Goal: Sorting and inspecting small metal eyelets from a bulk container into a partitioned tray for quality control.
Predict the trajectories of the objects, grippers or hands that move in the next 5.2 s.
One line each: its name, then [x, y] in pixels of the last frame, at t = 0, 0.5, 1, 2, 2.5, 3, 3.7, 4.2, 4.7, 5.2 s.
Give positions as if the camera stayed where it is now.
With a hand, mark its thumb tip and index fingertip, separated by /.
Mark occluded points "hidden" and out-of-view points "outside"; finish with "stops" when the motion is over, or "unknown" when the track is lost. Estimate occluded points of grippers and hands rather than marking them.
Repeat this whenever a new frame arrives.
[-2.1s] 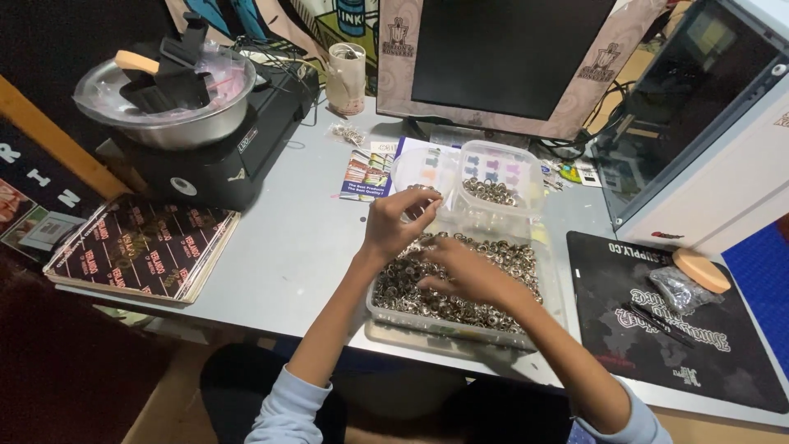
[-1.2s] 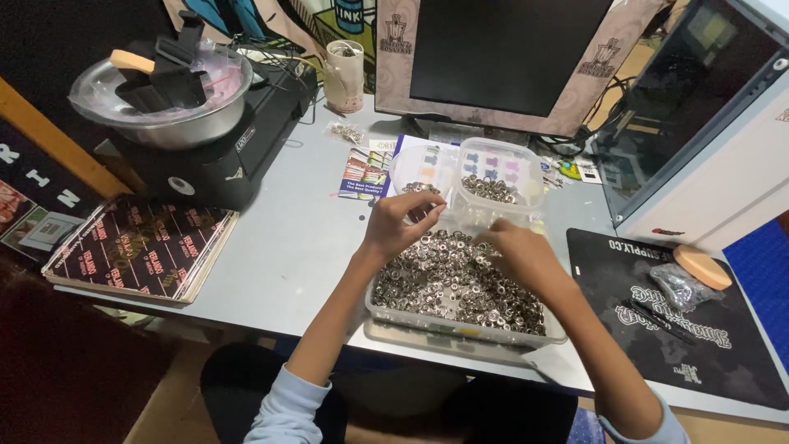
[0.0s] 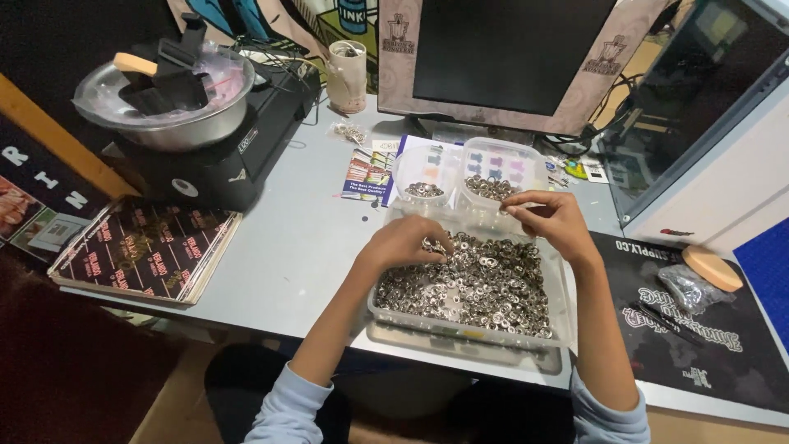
metal eyelet: hidden hidden hidden hidden hidden hidden hidden [482, 247] [492, 259] [492, 221]
left hand: [443, 262]/[451, 254] [441, 267]/[451, 262] [443, 267]/[451, 263] [444, 250]/[448, 243] [442, 243]/[451, 238] [450, 232]/[454, 219] [455, 247]/[460, 232] [455, 251]/[458, 238] [453, 256]/[457, 243] [449, 264]/[453, 250]
right hand: [508, 212]/[503, 200] [490, 234]/[477, 217] [468, 289]/[453, 261] [499, 215]/[498, 201] [513, 207]/[506, 178] [471, 254]/[458, 240] [497, 216]/[494, 186] [486, 249]/[478, 245] [492, 262]/[489, 259] [494, 223]/[493, 214]

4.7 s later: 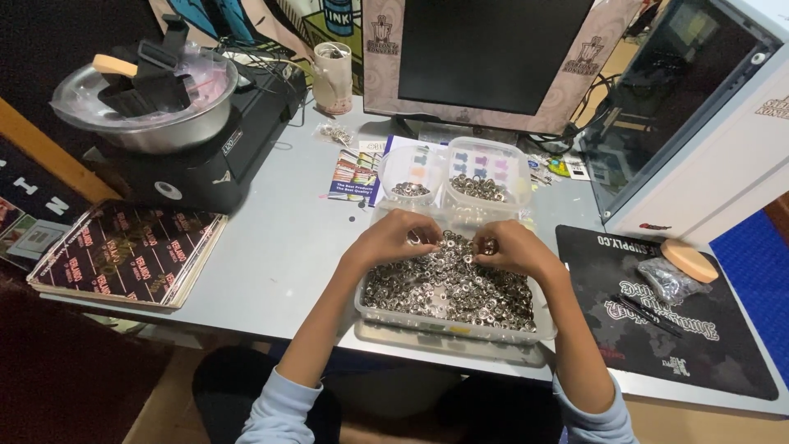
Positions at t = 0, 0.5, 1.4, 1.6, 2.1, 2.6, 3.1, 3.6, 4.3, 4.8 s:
metal eyelet: [475, 257] [473, 219] hidden hidden hidden hidden hidden hidden hidden hidden
metal eyelet: hidden hidden hidden hidden [457, 260] [455, 254] [450, 251] [441, 240] hidden hidden
left hand: [436, 254]/[440, 242] [433, 262]/[436, 248] [431, 262]/[436, 248] [432, 260]/[437, 246] [434, 258]/[439, 248] [439, 258]/[444, 248] [444, 257]/[448, 246] [441, 248]/[444, 237] [409, 197]/[413, 177] [425, 213]/[433, 205]
right hand: [475, 260]/[472, 256] [476, 220]/[475, 212] [487, 237]/[479, 229] [490, 279]/[483, 259] [459, 264]/[454, 258] [458, 262]/[450, 249] [458, 253]/[450, 250] [462, 259]/[445, 240] [476, 259]/[469, 254] [476, 262]/[471, 257]

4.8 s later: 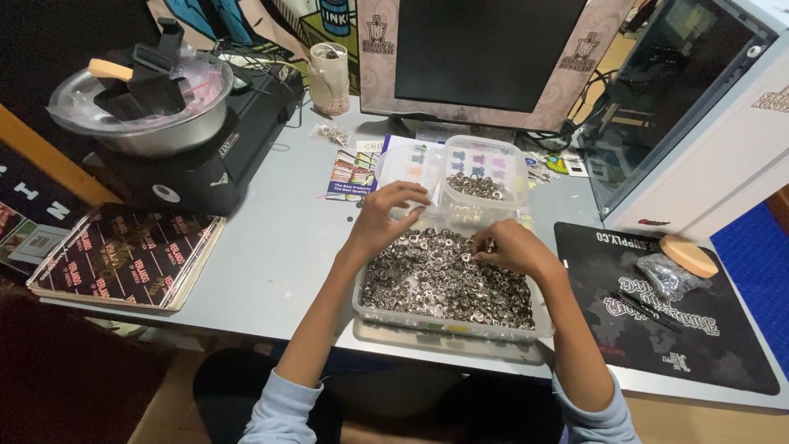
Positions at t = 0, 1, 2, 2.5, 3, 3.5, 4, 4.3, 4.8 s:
metal eyelet: [475, 255] [450, 244] hidden hidden hidden hidden hidden hidden hidden
metal eyelet: hidden hidden hidden hidden [454, 245] [449, 255] [439, 228] [422, 200] hidden
left hand: [422, 212]/[430, 203] [441, 252]/[449, 239] [411, 202]/[408, 169] [415, 201]/[422, 190] [441, 246]/[446, 235] [444, 261]/[448, 251] [436, 239]/[432, 231] [417, 207]/[420, 199] [410, 200]/[418, 166]
right hand: [474, 260]/[470, 255] [459, 244]/[457, 237] [473, 261]/[465, 255] [473, 264]/[466, 259] [458, 249]/[453, 244] [453, 259]/[448, 253] [489, 254]/[484, 247] [497, 273]/[493, 266] [500, 269]/[491, 253]

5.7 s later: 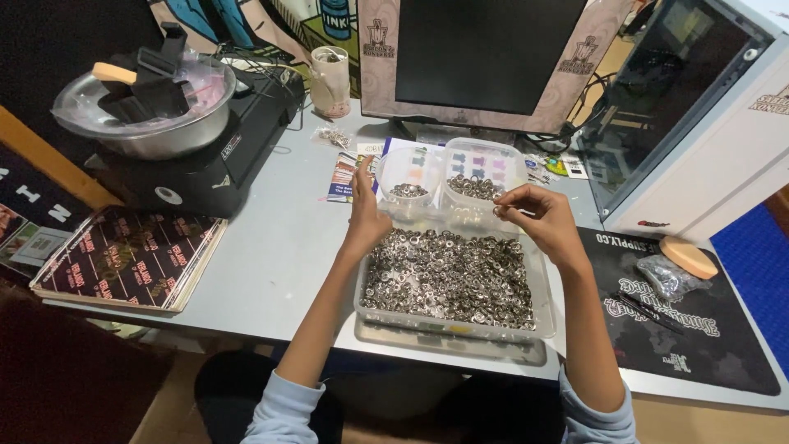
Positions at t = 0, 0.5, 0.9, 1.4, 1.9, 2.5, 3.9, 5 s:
left hand: [379, 220]/[373, 153] [379, 213]/[373, 152] [385, 211]/[399, 167] [400, 202]/[405, 184] [402, 196]/[405, 189] [404, 200]/[401, 177] [425, 227]/[430, 219] [422, 240]/[428, 232]
right hand: [499, 213]/[498, 202] [505, 212]/[498, 203] [509, 212]/[503, 202] [497, 213]/[500, 194] [508, 197]/[511, 193] [489, 272]/[481, 261] [498, 207]/[492, 189] [485, 283]/[481, 280]

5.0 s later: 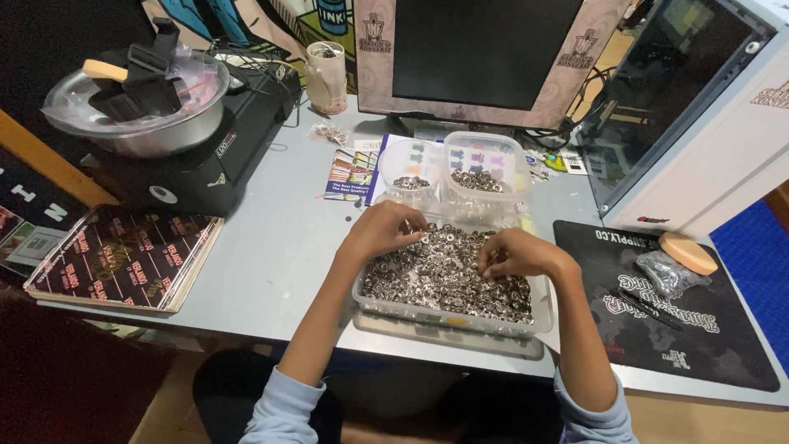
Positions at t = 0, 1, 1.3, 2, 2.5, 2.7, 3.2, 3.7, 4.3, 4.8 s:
metal eyelet: hidden [471, 233] [455, 237] [450, 255] [450, 254] [441, 222] hidden hidden hidden hidden
left hand: [419, 238]/[425, 230] [419, 239]/[425, 230] [431, 238]/[437, 230] [446, 266]/[453, 248] [444, 258]/[449, 251] [440, 231]/[437, 226] [410, 191]/[411, 160] [424, 209]/[435, 205] [432, 224]/[440, 217] [445, 256]/[451, 242]
right hand: [483, 281]/[479, 277] [475, 237]/[467, 227] [461, 240]/[450, 233] [456, 256]/[449, 243] [452, 262]/[452, 246] [462, 246]/[461, 241] [471, 262]/[460, 256] [469, 267]/[460, 261] [463, 255]/[458, 252] [455, 256]/[453, 251]

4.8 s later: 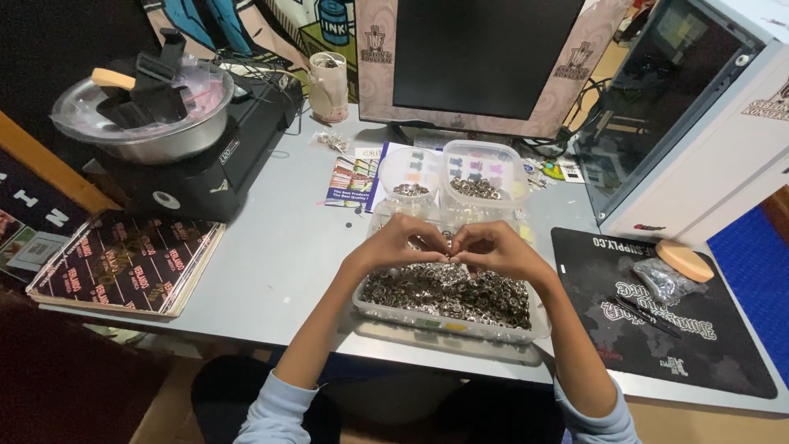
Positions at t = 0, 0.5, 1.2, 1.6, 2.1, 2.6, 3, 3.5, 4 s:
metal eyelet: [450, 258] [439, 224] hidden hidden hidden hidden hidden hidden hidden
metal eyelet: hidden hidden hidden [465, 249] [449, 265] [428, 217] hidden hidden hidden
metal eyelet: hidden hidden hidden hidden hidden hidden hidden [467, 250] [458, 235]
left hand: [444, 263]/[450, 249] [436, 231]/[434, 225] [410, 202]/[421, 179] [436, 239]/[441, 228] [443, 273]/[447, 262] [426, 225]/[424, 220] [413, 204]/[419, 169] [419, 210]/[432, 201] [455, 243]/[459, 228]
right hand: [454, 264]/[451, 258] [477, 243]/[473, 236] [496, 264]/[490, 259] [467, 250]/[462, 247] [451, 267]/[448, 259] [468, 260]/[463, 255] [468, 279]/[463, 274] [466, 252]/[461, 250] [460, 238]/[457, 235]

